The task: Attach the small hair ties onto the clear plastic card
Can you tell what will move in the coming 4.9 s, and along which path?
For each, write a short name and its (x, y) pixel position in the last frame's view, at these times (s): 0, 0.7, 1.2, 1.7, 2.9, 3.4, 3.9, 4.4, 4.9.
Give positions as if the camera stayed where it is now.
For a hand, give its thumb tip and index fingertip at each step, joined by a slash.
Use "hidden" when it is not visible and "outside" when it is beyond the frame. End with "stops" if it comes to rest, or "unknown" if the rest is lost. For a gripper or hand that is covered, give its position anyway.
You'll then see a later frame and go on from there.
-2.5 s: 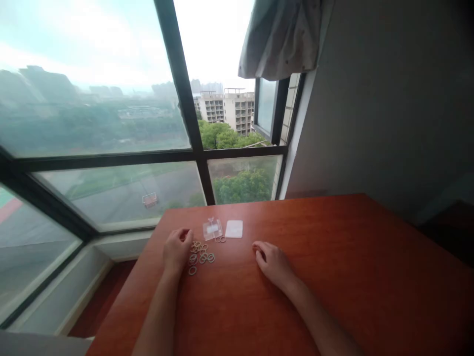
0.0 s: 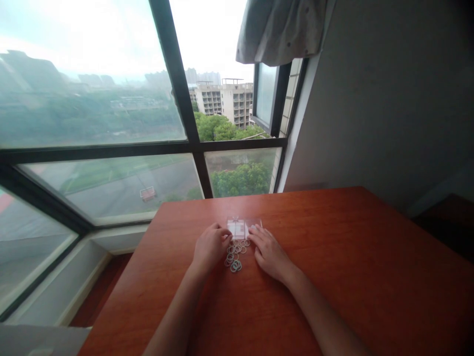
mint green hair tie: (236, 266) (238, 270) (240, 275) (242, 281) stops
left hand: (230, 237)/(231, 238) (207, 270)/(209, 261) (234, 260)/(237, 260) (234, 279)/(236, 262) (233, 246)/(236, 244) (231, 246)/(230, 247) (231, 264)/(233, 263) (231, 257)/(232, 260) (230, 257)/(230, 260)
right hand: (260, 250)/(246, 238) (235, 268)/(227, 253) (248, 258)/(238, 258) (252, 257)/(246, 256) (262, 244)/(258, 246) (255, 257)/(249, 256) (257, 256)/(254, 260) (253, 261)/(250, 262) (249, 267)/(244, 265)

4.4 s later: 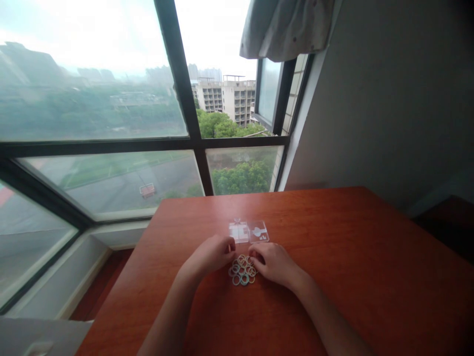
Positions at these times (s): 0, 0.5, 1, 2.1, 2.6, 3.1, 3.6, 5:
yellow hair tie: (234, 253) (233, 249) (229, 247) (230, 226) (231, 226) (233, 226) (232, 225) hidden
yellow hair tie: hidden hidden hidden (255, 269) (254, 268) (255, 267) (254, 242) (231, 225)
left hand: (232, 254)/(233, 257) (231, 255)/(230, 257) (232, 252)/(232, 255) (228, 226)/(228, 227) (227, 225)/(229, 225) (230, 227)/(233, 228) (249, 240)/(249, 242) (225, 226)/(227, 224)
right hand: (254, 259)/(251, 260) (250, 265)/(245, 262) (250, 261)/(249, 262) (259, 262)/(258, 265) (258, 262)/(257, 265) (261, 262)/(258, 265) (260, 242)/(259, 243) (256, 268)/(252, 267)

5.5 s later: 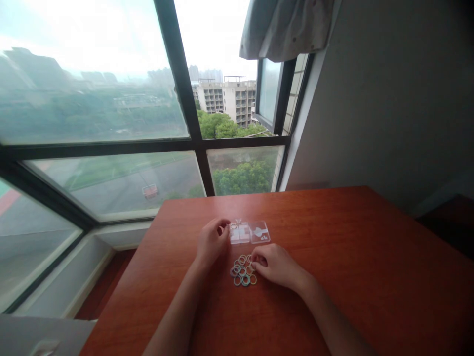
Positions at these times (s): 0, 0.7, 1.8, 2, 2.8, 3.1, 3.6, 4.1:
yellow hair tie: (251, 269) (248, 267) (253, 241) (233, 230) (233, 226) (233, 226) hidden hidden
yellow hair tie: (253, 280) (253, 280) (253, 280) (253, 280) (253, 280) (253, 279) (257, 247) (247, 237)
left hand: (228, 227)/(230, 225) (230, 229)/(233, 227) (247, 241)/(249, 244) (232, 226)/(232, 229) (228, 225)/(228, 226) (229, 225)/(230, 227) (245, 236)/(247, 238) (244, 237)/(245, 239)
right hand: (256, 264)/(254, 265) (250, 266)/(249, 267) (257, 243)/(256, 245) (257, 244)/(255, 247) (257, 271)/(252, 274) (257, 274)/(253, 279) (258, 246)/(257, 248) (257, 245)/(254, 245)

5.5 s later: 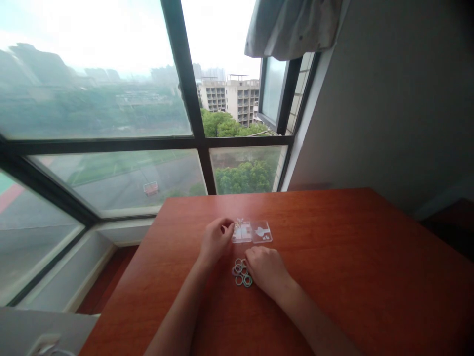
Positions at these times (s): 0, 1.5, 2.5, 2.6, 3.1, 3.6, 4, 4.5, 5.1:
yellow hair tie: (245, 260) (254, 240) (236, 224) (236, 224) (236, 224) (236, 224) (236, 224) (236, 224) hidden
pink hair tie: (260, 263) (260, 263) (260, 263) (260, 263) (260, 263) (261, 266) (260, 263) (260, 242) (236, 228)
left hand: (233, 225)/(234, 228) (250, 242)/(253, 242) (229, 224)/(229, 225) (228, 225)/(228, 226) (228, 226)/(228, 228) (230, 227)/(231, 228) (231, 228)/(233, 229) (254, 243)/(256, 244) (231, 229)/(232, 231)
right hand: (251, 258)/(250, 262) (259, 239)/(257, 241) (260, 245)/(257, 246) (259, 247)/(257, 248) (263, 263)/(261, 265) (263, 262)/(260, 264) (262, 262)/(260, 264) (261, 243)/(261, 245) (260, 248)/(258, 249)

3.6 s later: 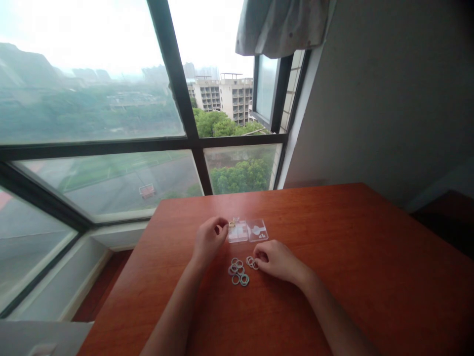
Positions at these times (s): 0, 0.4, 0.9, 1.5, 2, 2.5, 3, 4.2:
pink hair tie: (256, 265) (256, 262) (254, 241) (231, 228) (233, 231) (233, 232) hidden hidden
pink hair tie: (253, 263) (253, 263) (253, 263) (253, 263) (251, 263) (253, 262) (254, 240) (233, 231)
left hand: (226, 227)/(227, 228) (227, 228)/(229, 229) (250, 242)/(252, 243) (227, 229)/(228, 231) (228, 231)/(230, 231) (229, 229)/(231, 229) (251, 243)/(252, 243) (229, 232)/(231, 234)
right hand: (260, 261)/(256, 263) (258, 261)/(256, 262) (257, 242)/(257, 243) (257, 247)/(254, 248) (252, 260)/(253, 260) (255, 259)/(255, 261) (258, 242)/(258, 243) (256, 255)/(254, 257)

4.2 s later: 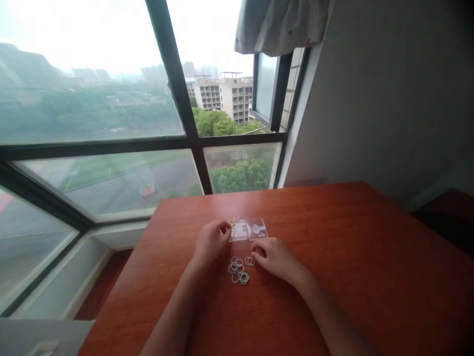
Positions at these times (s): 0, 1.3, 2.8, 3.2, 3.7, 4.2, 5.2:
pink hair tie: (251, 261) (253, 240) (231, 228) (233, 229) hidden hidden hidden
pink hair tie: (248, 260) (248, 260) (249, 261) (249, 257) (251, 241) (232, 231) (231, 230)
left hand: (229, 231)/(231, 233) (250, 242)/(253, 244) (227, 230)/(229, 232) (230, 229)/(232, 231) (248, 243)/(250, 245) (229, 230)/(230, 233) (227, 229)/(228, 231)
right hand: (256, 254)/(254, 256) (258, 241)/(257, 242) (252, 259)/(252, 260) (252, 255)/(253, 257) (255, 242)/(255, 244) (255, 243)/(254, 246) (244, 263)/(241, 261)

